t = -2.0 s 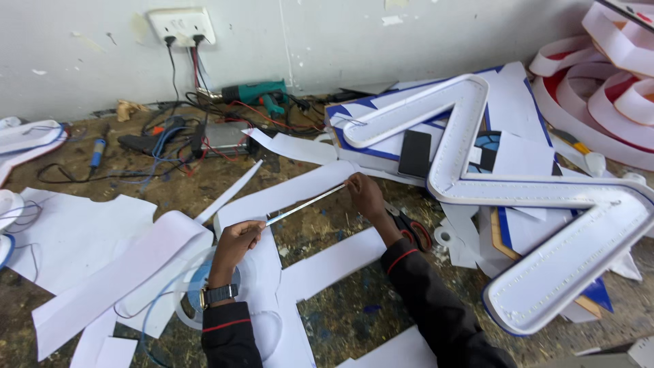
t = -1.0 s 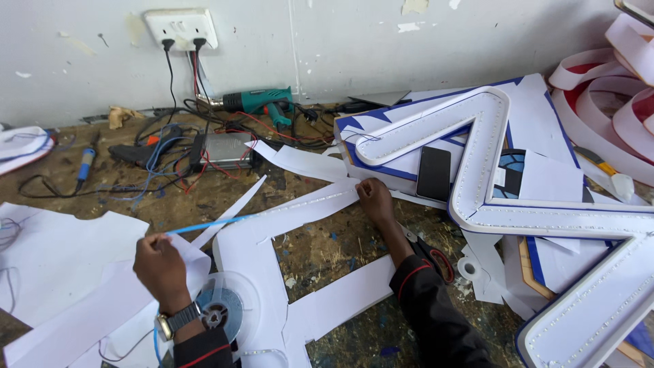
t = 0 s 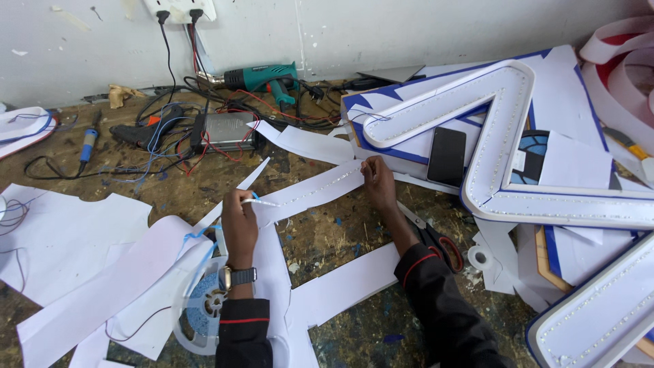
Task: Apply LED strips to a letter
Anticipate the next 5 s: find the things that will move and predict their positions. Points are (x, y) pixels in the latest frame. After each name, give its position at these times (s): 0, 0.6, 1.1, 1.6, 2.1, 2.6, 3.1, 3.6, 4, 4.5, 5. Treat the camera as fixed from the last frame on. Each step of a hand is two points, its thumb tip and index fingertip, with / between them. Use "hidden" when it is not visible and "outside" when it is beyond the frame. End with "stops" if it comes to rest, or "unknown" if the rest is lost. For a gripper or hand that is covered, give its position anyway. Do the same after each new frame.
white LED strip: (312, 191) (300, 198) (313, 190) (309, 182) (313, 194) (310, 196) (313, 194) (321, 201) (304, 215) (307, 215) (340, 229)
flat white letter E: (282, 306) (282, 306) (282, 306) (282, 306) (282, 306) (282, 306) (282, 306) (282, 306) (262, 350) (266, 362) (266, 362)
blue adhesive backing film: (199, 234) (212, 239) stops
left hand: (244, 204)/(252, 200) (195, 231)/(197, 213) (274, 205)/(271, 216) (261, 196)/(265, 201) (263, 219)/(265, 220) (255, 222)/(256, 221) (261, 221)/(261, 222) (275, 236)/(281, 232) (259, 238)/(252, 247) (279, 275)/(268, 265) (352, 284)/(354, 293)
right hand: (365, 158)/(364, 164) (365, 156)/(360, 164) (362, 160)/(358, 167) (357, 161)/(356, 166) (360, 168)/(361, 173) (362, 169)/(363, 174) (366, 164)/(363, 169) (369, 162)/(367, 165) (351, 180)/(352, 192) (341, 144)/(341, 152) (318, 183)/(315, 181)

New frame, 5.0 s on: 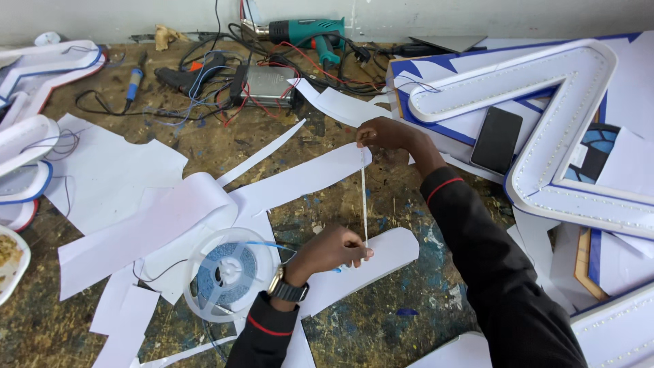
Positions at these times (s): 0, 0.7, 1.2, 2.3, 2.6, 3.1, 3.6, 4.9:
white LED strip: (365, 199) (382, 196) (384, 193) (378, 190) (379, 192) (384, 195) (386, 194) (366, 181)
left hand: (370, 254)/(370, 263) (410, 247)/(413, 250) (421, 245)/(420, 248) (422, 243)/(420, 251) (422, 242)/(419, 253) (426, 238)/(427, 252) (428, 235)/(428, 257) (370, 206)/(372, 208)
right hand: (349, 150)/(346, 148) (341, 149)/(338, 147) (344, 142)/(344, 143) (336, 148)/(338, 152) (337, 149)/(335, 152) (339, 149)/(337, 150) (339, 146)/(349, 146) (365, 171)/(349, 159)

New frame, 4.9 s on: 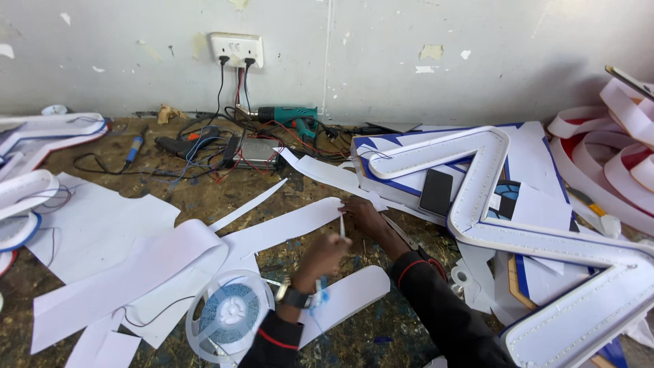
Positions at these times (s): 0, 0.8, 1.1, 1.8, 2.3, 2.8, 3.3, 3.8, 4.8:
white LED strip: (342, 224) (332, 230) (336, 210) (305, 227) (299, 227) stops
left hand: (348, 242)/(348, 248) (321, 253)/(319, 262) (341, 228)/(339, 242) (270, 242)/(270, 254) (266, 244)/(265, 244) (255, 240)/(258, 243) stops
right hand: (341, 216)/(328, 207) (333, 210)/(328, 219) (330, 219)/(329, 219) (331, 212)/(326, 213) (334, 213)/(330, 216) (333, 210)/(330, 210) (333, 207)/(330, 207) stops

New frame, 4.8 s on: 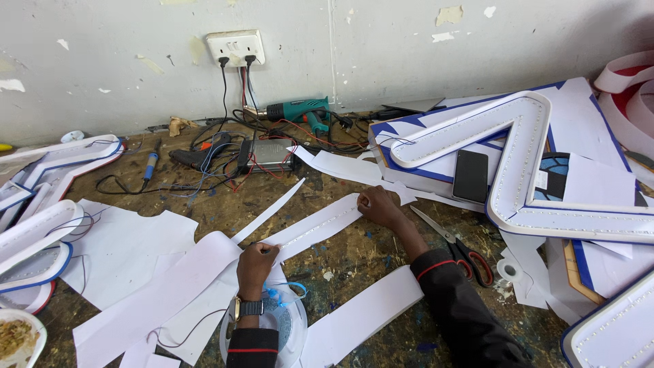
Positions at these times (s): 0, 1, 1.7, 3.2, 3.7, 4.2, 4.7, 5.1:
left hand: (279, 247)/(278, 251) (283, 251)/(280, 254) (282, 251)/(279, 253) (280, 250)/(277, 253) (253, 262)/(255, 272) (215, 297)/(202, 289) (234, 350)/(226, 352) (227, 321)/(210, 295)
right hand: (351, 202)/(356, 206) (356, 203)/(354, 202) (358, 207)/(354, 206) (297, 266)/(291, 238) (293, 260)/(285, 242) (279, 272)/(267, 256) (309, 320)/(305, 293) outside

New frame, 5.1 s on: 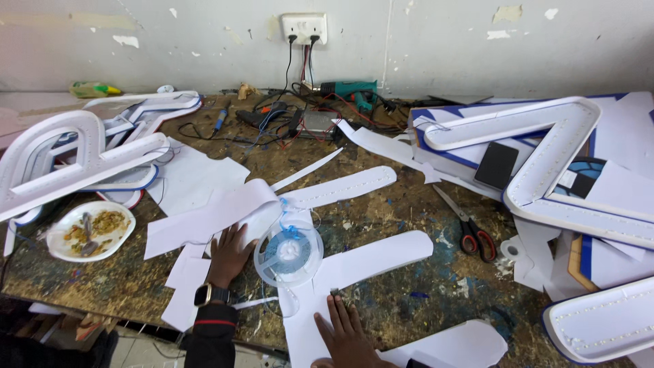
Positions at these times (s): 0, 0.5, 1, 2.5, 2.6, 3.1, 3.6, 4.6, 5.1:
wide curled white strip: (209, 217) (209, 217) (213, 204) (167, 294) (163, 317) (161, 335) outside hidden hidden
large white offcut sheet: (196, 181) (196, 181) (196, 181) (199, 213) (201, 223) (204, 232) (206, 270) (197, 279) (181, 288)
left hand: (261, 241)/(251, 222) (248, 214)/(251, 193) (221, 232)/(216, 227) (223, 282)/(223, 260) (230, 312)/(227, 289) (227, 330)/(221, 312) outside/(198, 345) (259, 345)/(248, 320) unknown
right hand: (302, 366)/(310, 312) (294, 365)/(308, 314) (292, 361)/(309, 311) (294, 362)/(308, 312) (295, 365)/(307, 314) (289, 352)/(289, 307) (206, 244)/(203, 223) (262, 202)/(268, 184) (261, 195)/(265, 184)

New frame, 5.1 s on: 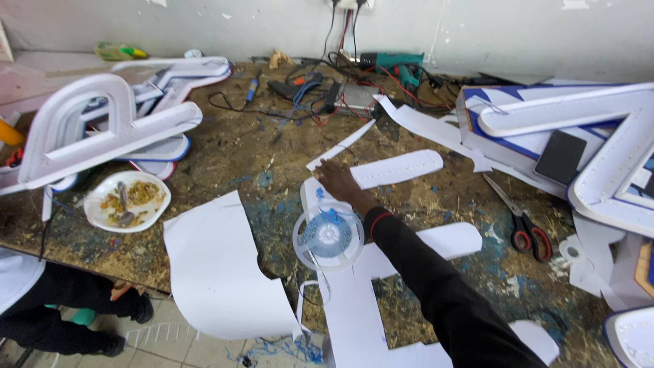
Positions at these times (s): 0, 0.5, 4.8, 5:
clear plastic LED reel: (328, 236) (326, 237) (365, 207) (365, 207)
large white offcut sheet: (223, 268) (194, 279) hidden hidden
right hand: (304, 176)/(305, 163) (311, 276)/(303, 244) (406, 182)/(412, 167) (407, 178)/(412, 168)

